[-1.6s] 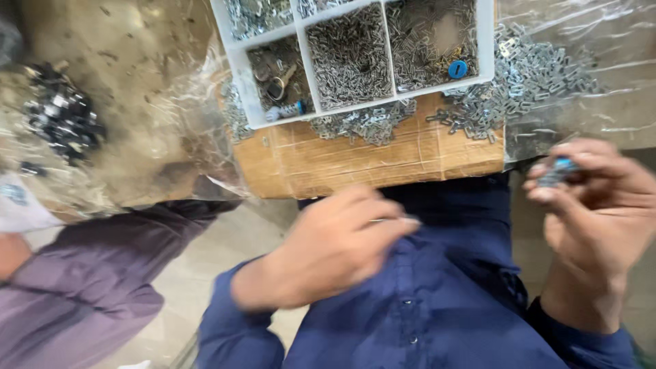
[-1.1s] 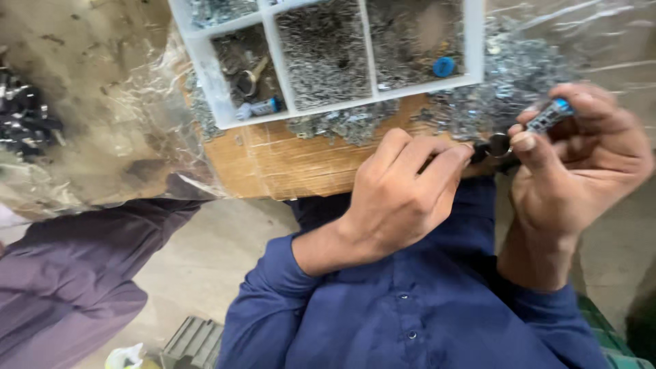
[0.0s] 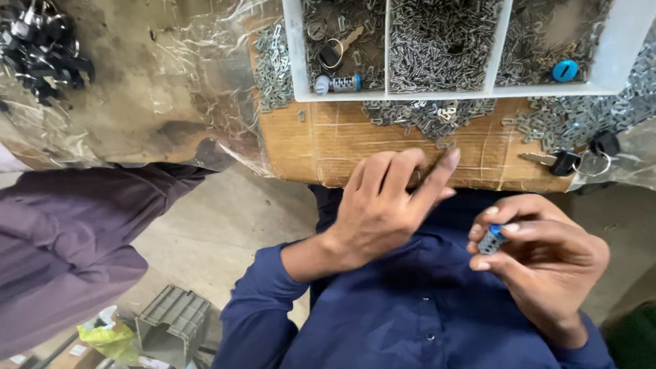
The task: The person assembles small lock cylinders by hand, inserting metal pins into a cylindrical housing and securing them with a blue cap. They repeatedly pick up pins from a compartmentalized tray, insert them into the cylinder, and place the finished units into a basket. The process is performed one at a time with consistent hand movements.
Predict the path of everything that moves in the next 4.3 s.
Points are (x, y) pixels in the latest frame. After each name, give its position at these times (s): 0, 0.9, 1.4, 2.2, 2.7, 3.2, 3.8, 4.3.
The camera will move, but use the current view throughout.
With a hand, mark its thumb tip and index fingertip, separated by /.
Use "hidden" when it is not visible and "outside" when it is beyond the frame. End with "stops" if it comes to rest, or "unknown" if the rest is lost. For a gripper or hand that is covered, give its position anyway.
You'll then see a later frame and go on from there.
blue-capped lock cylinder: (491, 240) (482, 223) (434, 210) (392, 227) (431, 219) (436, 210) (431, 239) (435, 249)
left hand: (447, 186)/(455, 147) (424, 191)/(426, 170) (409, 213)/(418, 207) (389, 238)/(376, 221) (334, 188)/(341, 174) (426, 215)/(426, 209) (423, 245)/(422, 229) (431, 246)/(424, 221)
right hand: (483, 247)/(504, 225) (470, 232)/(488, 207) (433, 224)/(440, 194) (406, 245)/(404, 220) (434, 230)/(437, 204) (434, 224)/(443, 193) (430, 256)/(432, 227) (435, 263)/(441, 231)

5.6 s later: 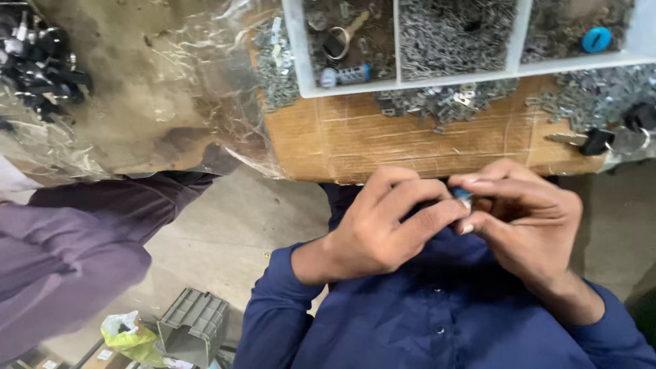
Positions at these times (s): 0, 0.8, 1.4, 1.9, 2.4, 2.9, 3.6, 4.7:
blue-capped lock cylinder: (462, 197) (434, 217) (455, 195) (439, 235) (470, 203) (502, 186) (542, 202) (493, 198)
left hand: (430, 212)/(454, 207) (347, 153)/(310, 111) (360, 183)/(360, 179) (436, 225)/(436, 197) (360, 164)/(360, 156) (490, 198)/(518, 192) (477, 179)/(498, 165) (483, 228)/(513, 215)
right hand: (462, 217)/(469, 185) (437, 233)/(436, 200) (454, 213)/(460, 175) (447, 243)/(445, 218) (469, 216)/(476, 181) (495, 207)/(509, 178) (533, 215)/(549, 189) (491, 214)/(500, 181)

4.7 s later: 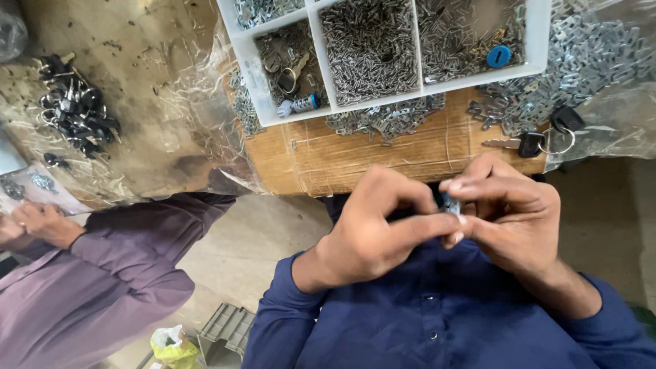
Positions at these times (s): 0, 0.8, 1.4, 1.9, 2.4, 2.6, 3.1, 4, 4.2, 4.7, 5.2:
blue-capped lock cylinder: (452, 207) (434, 235) (455, 208) (428, 227) (448, 204) (455, 205) (485, 209) (422, 200) (424, 228) hidden hidden
pair of black-headed keys on a ring: (548, 136) (548, 136) (548, 136) (548, 136) (548, 136) (548, 136) (548, 136) (373, 219) (396, 247) (392, 297) hidden
single black-headed key with ring: (289, 78) (289, 78) (289, 78) (289, 78) (289, 78) (289, 78) (289, 78) (289, 78) (289, 78) (289, 78) (333, 71)
left hand: (433, 236)/(447, 223) (429, 251)/(426, 212) (329, 178)/(328, 170) (337, 190)/(302, 155) (335, 195)/(332, 189) (430, 213)/(421, 204) (466, 215)/(469, 177) (394, 213)/(375, 203) (411, 248)/(395, 231) (379, 275)/(400, 261) (345, 120)/(335, 103)
right hand: (453, 223)/(455, 191) (441, 251)/(437, 224) (457, 221)/(462, 194) (431, 238)/(428, 208) (449, 220)/(453, 187) (457, 220)/(461, 189) (497, 219)/(490, 199) (427, 197)/(431, 188) (438, 221)/(434, 213) (456, 267)/(471, 211) (456, 60)/(448, 5)

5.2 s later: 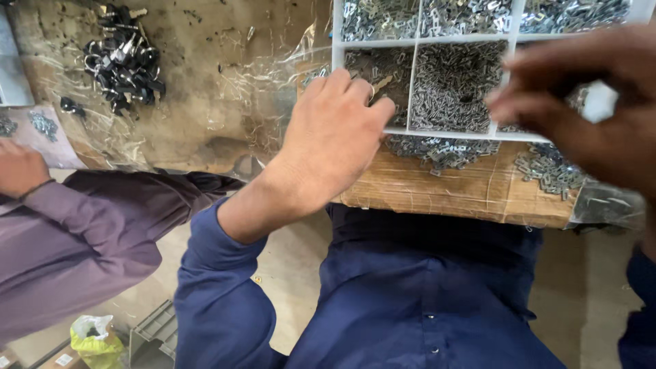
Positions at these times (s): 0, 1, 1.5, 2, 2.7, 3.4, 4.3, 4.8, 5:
blue-capped lock cylinder: (369, 116) (369, 116) (382, 85) (527, 68) (501, 86) (490, 89) stops
left hand: (380, 135)/(375, 116) (295, 76)/(296, 48) (394, 88)/(385, 75) (461, 93)/(463, 79) (473, 91)/(464, 80) (475, 93)/(471, 69) (464, 94)/(450, 78) (461, 102)/(441, 97) (460, 101)/(432, 100)
right hand: (510, 106)/(518, 59) (496, 74)/(509, 61) (488, 73)/(494, 52) (525, 63)/(524, 44) (497, 108)/(527, 74) (483, 99)/(505, 78) (491, 107)/(516, 78) (489, 106)/(512, 76) (487, 103)/(503, 82)

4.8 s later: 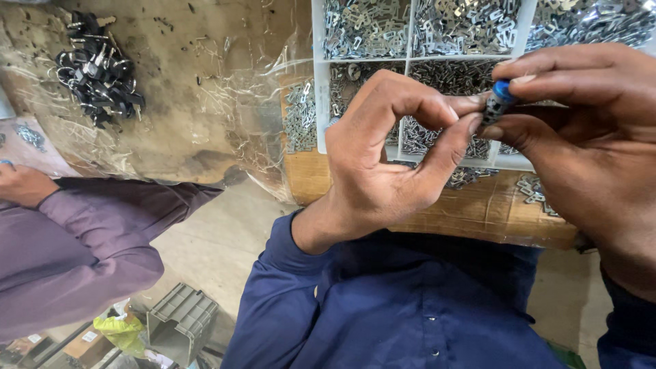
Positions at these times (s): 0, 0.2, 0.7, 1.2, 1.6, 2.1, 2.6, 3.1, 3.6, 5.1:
blue-capped lock cylinder: (497, 103) (495, 102) (504, 114) (515, 83) (513, 96) (497, 108) (512, 96) (503, 107) (508, 108) (597, 263)
left hand: (464, 121)/(441, 117) (463, 121)/(431, 121) (477, 127)/(443, 126) (460, 110)/(464, 83) (471, 113)/(459, 103) (480, 116)/(458, 94) (475, 110)/(460, 97) (476, 117)/(444, 101) (463, 119)/(441, 108) (631, 149)/outside
right hand: (496, 118)/(524, 89) (494, 116)/(513, 95) (484, 127)/(520, 106) (506, 110)/(545, 58) (496, 116)/(529, 84) (485, 130)/(511, 105) (496, 117)/(540, 76) (485, 118)/(516, 96) (488, 119)/(519, 100) (587, 275)/(621, 259)

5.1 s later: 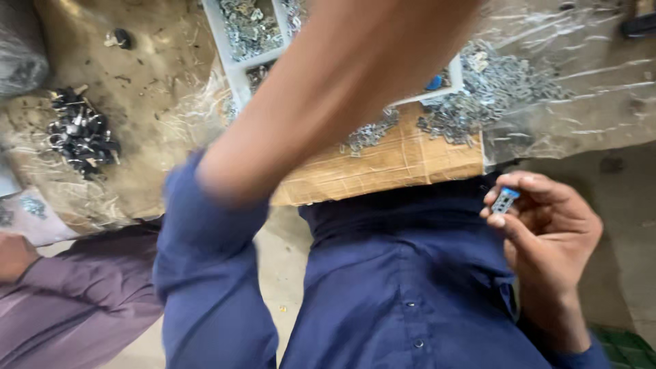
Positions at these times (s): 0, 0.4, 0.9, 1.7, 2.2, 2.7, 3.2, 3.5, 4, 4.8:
blue-capped lock cylinder: (504, 201) (638, 215) (551, 125) (410, 215) (406, 208) (449, 223) (402, 208) (378, 218) (354, 236) (367, 227)
pair of black-headed keys on a ring: hidden (520, 177) (487, 156) stops
left hand: (352, 76)/(346, 68) (454, 199)/(469, 179) (380, 193)/(387, 177) (349, 209)/(349, 196) (370, 222)/(381, 208) (398, 183)/(390, 150) (372, 210)/(369, 202) (355, 213)/(341, 208) (337, 244)/(328, 232) (295, 192)/(263, 164)
right hand: (500, 215)/(522, 192) (583, 213)/(629, 192) (514, 151)/(558, 129) (408, 227)/(415, 203) (405, 228)/(408, 201) (442, 231)/(452, 207) (400, 222)/(407, 197) (382, 231)/(381, 204) (373, 250)/(367, 229) (369, 242)/(365, 219)

